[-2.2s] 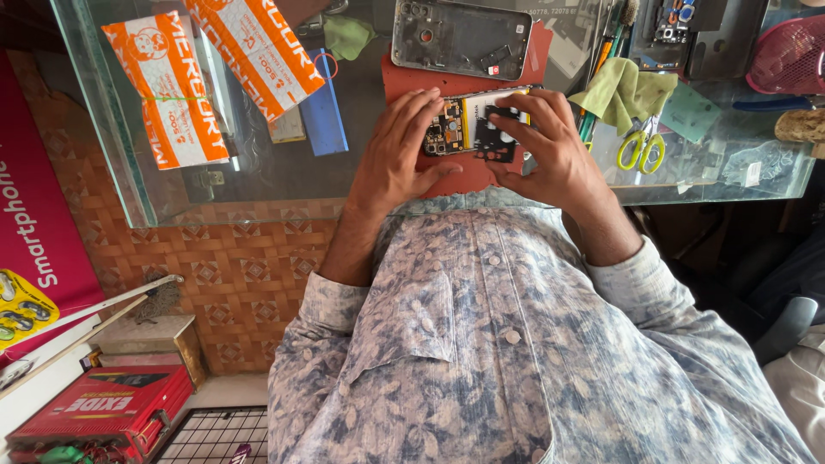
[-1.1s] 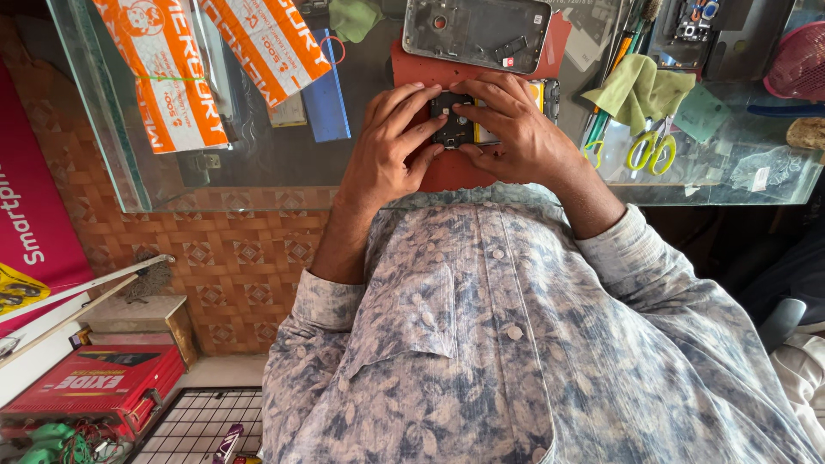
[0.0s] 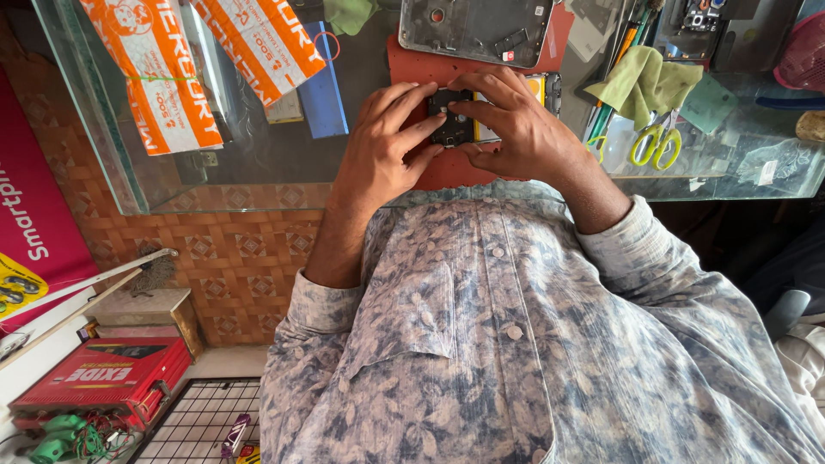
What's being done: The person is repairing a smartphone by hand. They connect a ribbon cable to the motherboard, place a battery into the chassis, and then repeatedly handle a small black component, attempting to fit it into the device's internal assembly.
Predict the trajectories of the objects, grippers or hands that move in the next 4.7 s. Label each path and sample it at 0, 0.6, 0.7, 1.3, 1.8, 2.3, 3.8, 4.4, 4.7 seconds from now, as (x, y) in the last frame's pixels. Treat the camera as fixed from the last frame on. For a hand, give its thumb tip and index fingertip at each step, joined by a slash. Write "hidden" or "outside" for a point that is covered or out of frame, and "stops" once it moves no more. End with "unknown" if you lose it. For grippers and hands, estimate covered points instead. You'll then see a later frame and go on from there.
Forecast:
small black motherboard cover: (451, 117) (452, 117) (452, 116) (452, 117) (452, 118) (451, 117) (477, 88) (493, 99) (486, 105)
left hand: (439, 150)/(442, 118) (444, 150)/(446, 118) (442, 150)/(446, 121) (443, 145)/(442, 134) (439, 142)/(440, 131) (433, 141)/(443, 128) (426, 131)/(428, 115) (452, 143)/(443, 131) (450, 140)/(443, 132)
right hand: (467, 152)/(451, 107) (469, 150)/(456, 105) (469, 150)/(456, 105) (471, 149)/(452, 107) (466, 144)/(454, 107) (459, 144)/(454, 106) (483, 125)/(488, 65) (499, 133)/(505, 75) (496, 137)/(499, 85)

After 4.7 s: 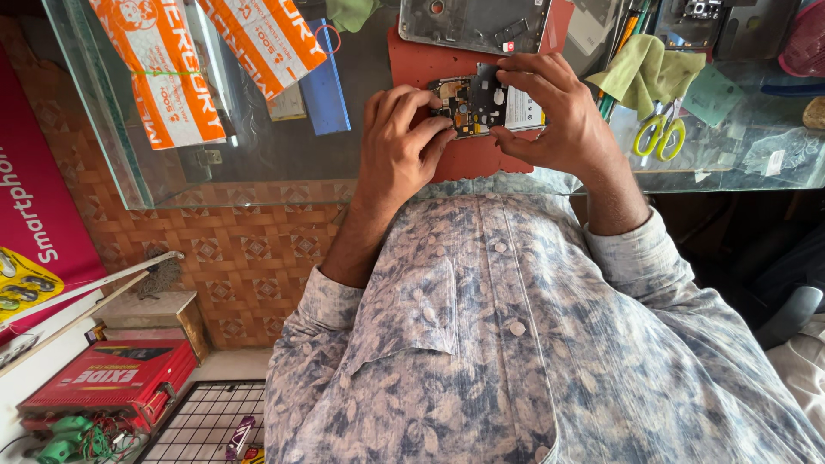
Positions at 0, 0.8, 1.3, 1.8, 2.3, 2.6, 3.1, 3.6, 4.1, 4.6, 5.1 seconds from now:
small black motherboard cover: (487, 97) (452, 110) (452, 109) (453, 109) (454, 111) (454, 109) (451, 106) stops
left hand: (452, 134)/(445, 124) (441, 148)/(434, 92) (435, 142)/(439, 100) (440, 143)/(446, 110) (433, 144)/(443, 106) (440, 145)/(438, 92) (440, 139)/(441, 97) (440, 137)/(438, 96) (437, 136)/(438, 95) (436, 132)/(434, 91) (440, 139)/(436, 88)
right hand: (498, 130)/(501, 75) (471, 141)/(461, 94) (470, 142)/(461, 94) (466, 140)/(459, 98) (472, 143)/(461, 97) (470, 142)/(457, 97) (471, 138)/(454, 98) (465, 137)/(451, 99) (469, 136)/(452, 96) (470, 132)/(451, 93) (477, 127)/(467, 84)

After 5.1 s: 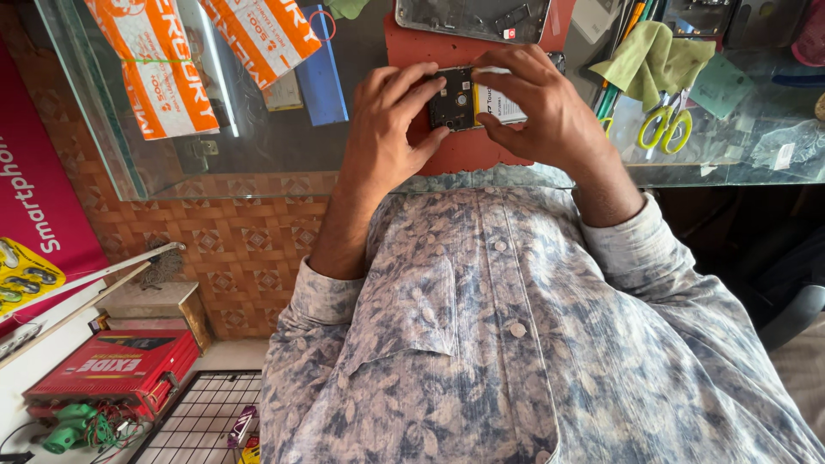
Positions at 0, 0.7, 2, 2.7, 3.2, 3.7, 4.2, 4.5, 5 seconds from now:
left hand: (443, 133)/(440, 82) (446, 132)/(444, 102) (443, 125)/(447, 101) (440, 131)/(446, 99) (434, 131)/(446, 101) (433, 122)/(441, 94) (436, 126)/(437, 92) (431, 139)/(436, 83) (430, 126)/(430, 58)
right hand: (482, 122)/(472, 78) (471, 132)/(464, 88) (461, 122)/(469, 89) (463, 124)/(469, 86) (463, 126)/(472, 86) stops

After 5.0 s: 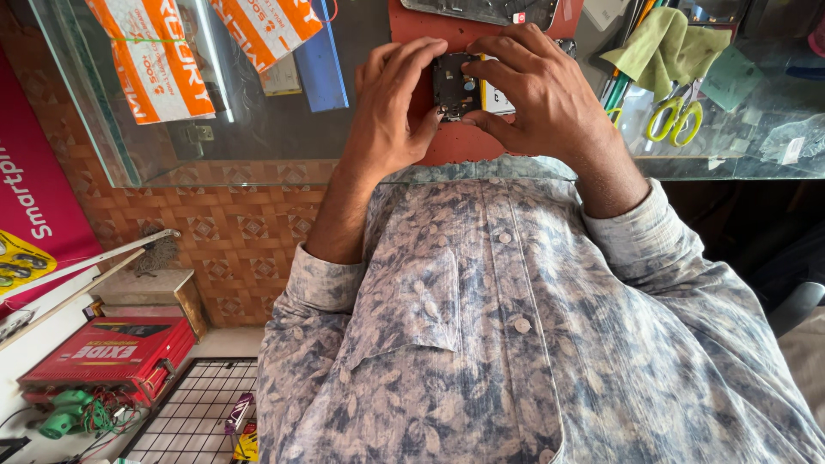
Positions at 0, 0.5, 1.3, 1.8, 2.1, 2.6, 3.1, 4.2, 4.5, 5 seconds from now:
left hand: (437, 116)/(440, 44) (437, 112)/(443, 62) (436, 107)/(437, 51) (436, 108)/(439, 52) (434, 108)/(438, 53) (439, 111)/(439, 59) (438, 124)/(441, 76) (449, 123)/(452, 74) (450, 125)/(453, 78) (464, 122)/(458, 79)
right hand: (467, 120)/(469, 66) (468, 118)/(468, 66) (467, 118)/(469, 67) (467, 117)/(468, 65) (465, 120)/(467, 66) (465, 121)/(472, 71) (474, 124)/(470, 76) (487, 114)/(488, 74) (482, 114)/(475, 72) (485, 96)/(481, 72)

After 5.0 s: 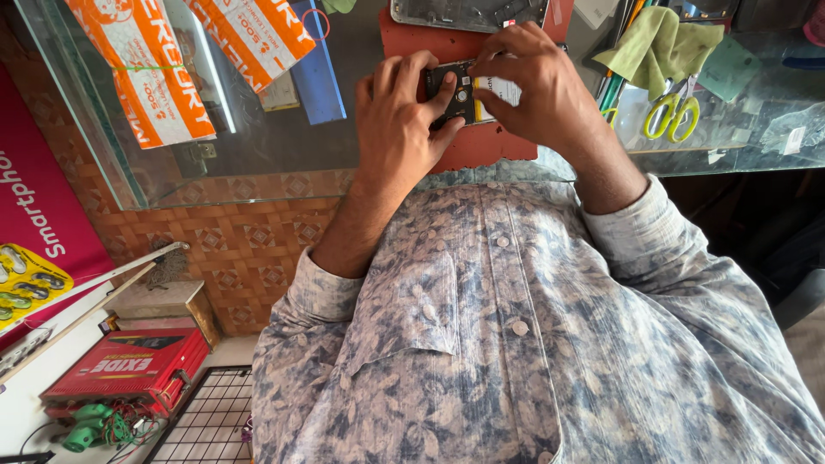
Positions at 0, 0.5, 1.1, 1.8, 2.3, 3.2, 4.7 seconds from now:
small black motherboard cover: (450, 94) (448, 95) (450, 94) (454, 95) (448, 97) (436, 89) (458, 117)
open smartphone chassis with battery: (495, 88) (493, 88) (494, 88) (499, 88) (492, 92) (482, 85) (504, 115)
left hand: (459, 126)/(450, 83) (459, 128)/(449, 90) (458, 127)/(450, 89) (464, 135)/(451, 80) (456, 123)/(446, 82) (448, 113)/(434, 75) (469, 143)/(459, 101)
right hand: (478, 98)/(473, 74) (471, 88)/(482, 76) (464, 89)/(479, 70) (535, 66)/(527, 52) (524, 89)/(521, 60) (466, 94)/(452, 69) (543, 112)/(553, 69)

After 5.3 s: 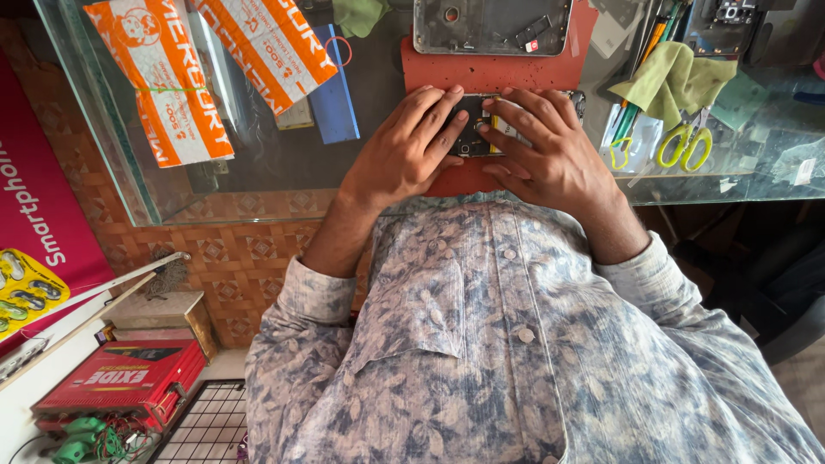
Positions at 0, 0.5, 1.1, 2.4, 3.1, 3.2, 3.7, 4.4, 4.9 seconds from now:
small black motherboard cover: (469, 125) (476, 116) (473, 119) (465, 127) (550, 162) (544, 155) (570, 112) (539, 120) (550, 120)
left hand: (464, 163)/(461, 109) (467, 141)/(476, 111) (450, 142)/(468, 128) (472, 169)/(452, 94) (465, 136)/(464, 103) (465, 135)/(464, 104) (455, 130)/(462, 99) (469, 124)/(460, 111) (470, 124)/(464, 110)
right hand: (488, 168)/(485, 130) (503, 133)/(484, 108) (485, 142)/(484, 122) (481, 146)/(493, 104) (568, 140)/(545, 124) (567, 132)/(545, 119) (596, 88)/(577, 86) (550, 107)/(550, 88) (556, 120)/(538, 79)

